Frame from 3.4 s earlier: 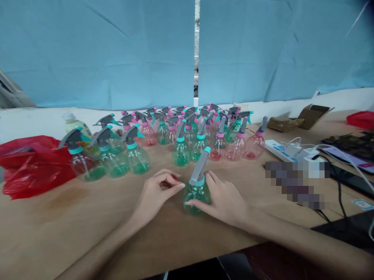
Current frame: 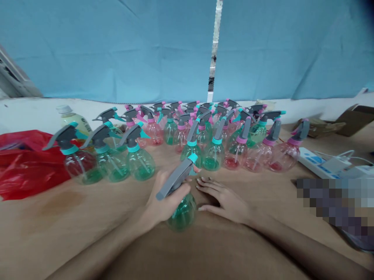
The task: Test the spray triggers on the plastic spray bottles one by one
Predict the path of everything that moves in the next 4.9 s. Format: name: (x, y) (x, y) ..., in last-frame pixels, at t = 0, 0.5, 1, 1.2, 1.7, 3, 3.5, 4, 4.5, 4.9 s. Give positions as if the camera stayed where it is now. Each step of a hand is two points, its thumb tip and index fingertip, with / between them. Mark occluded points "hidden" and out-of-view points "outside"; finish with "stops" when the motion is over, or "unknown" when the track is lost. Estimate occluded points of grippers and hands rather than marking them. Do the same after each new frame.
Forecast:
left hand: (187, 184)/(197, 177) (187, 184)/(194, 181) (187, 179)/(194, 166) (188, 179)/(194, 166) (188, 178)/(196, 167) (192, 174)/(190, 180) (191, 173)/(194, 165) (191, 173)/(195, 163) (192, 173)/(195, 164) (192, 172)/(195, 168)

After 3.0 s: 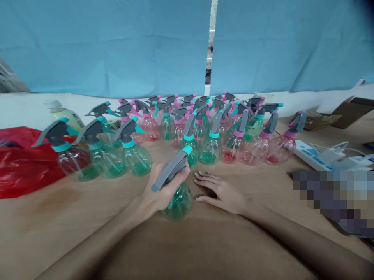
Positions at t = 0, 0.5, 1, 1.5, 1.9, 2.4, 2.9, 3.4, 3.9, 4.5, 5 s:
left hand: (187, 169)/(186, 174) (187, 167)/(190, 159) (187, 167)/(191, 158) (187, 167)/(191, 158) (187, 167)/(191, 162) (187, 167)/(187, 172) (188, 166)/(191, 160) (187, 167)/(190, 161) (188, 167)/(191, 160) (187, 167)/(190, 163) (186, 167)/(185, 170)

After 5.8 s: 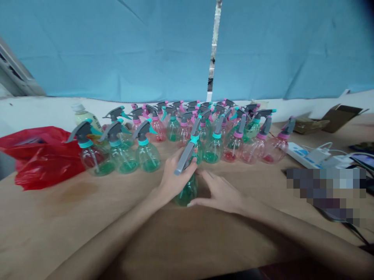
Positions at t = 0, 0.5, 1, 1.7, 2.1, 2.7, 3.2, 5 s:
green spray bottle: (186, 177) (175, 171) (170, 153) (170, 149) (170, 145) stops
green spray bottle: (196, 142) (196, 142) (196, 142) (196, 142) (196, 142) (193, 145) (199, 167) (198, 172)
left hand: (195, 160)/(198, 152) (183, 168)/(175, 147) (154, 189)/(153, 178) (166, 182)/(167, 176) (180, 169)/(184, 164) (183, 168)/(183, 165) (207, 163)/(198, 143) (206, 160)/(208, 158)
right hand: (192, 204)/(191, 173) (170, 188)/(181, 167) (164, 163)/(176, 147) (167, 158)/(177, 143) (200, 148)/(203, 146) (188, 150)/(197, 139) (194, 176)/(202, 161) (209, 179)/(201, 173)

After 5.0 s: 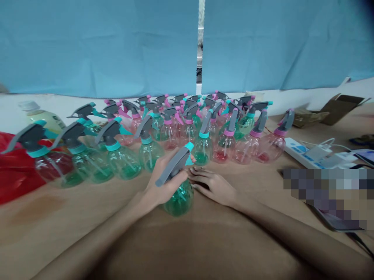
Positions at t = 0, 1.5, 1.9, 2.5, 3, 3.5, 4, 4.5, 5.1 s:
left hand: (185, 171)/(189, 168) (187, 170)/(193, 156) (187, 169)/(193, 156) (185, 170)/(191, 161) (185, 169)/(192, 164) (186, 169)/(193, 159) stops

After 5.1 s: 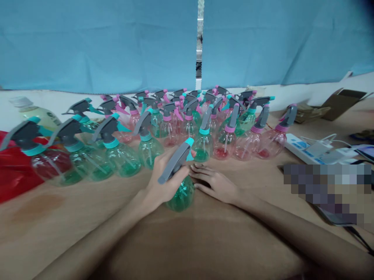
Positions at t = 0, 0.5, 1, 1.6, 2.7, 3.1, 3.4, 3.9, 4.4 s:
left hand: (186, 166)/(194, 156) (186, 166)/(192, 163) (186, 167)/(193, 156) stops

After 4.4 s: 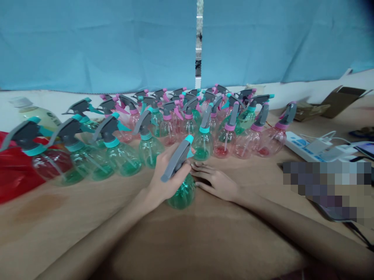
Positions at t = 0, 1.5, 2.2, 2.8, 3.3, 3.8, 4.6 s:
green spray bottle: (179, 179) (172, 176) (174, 149) (175, 140) stops
green spray bottle: (203, 139) (203, 139) (203, 139) (203, 139) (202, 139) (202, 171) (175, 188)
left hand: (187, 164)/(193, 155) (190, 157)/(186, 140) (158, 187)/(163, 176) (168, 182)/(173, 177) (180, 181)/(183, 177) (210, 170)/(201, 146) (182, 169)/(191, 151)
right hand: (196, 186)/(190, 173) (171, 194)/(185, 164) (175, 161)/(184, 141) (188, 149)/(195, 140) (194, 141)/(208, 132) (195, 178)/(206, 162) (204, 186)/(199, 172)

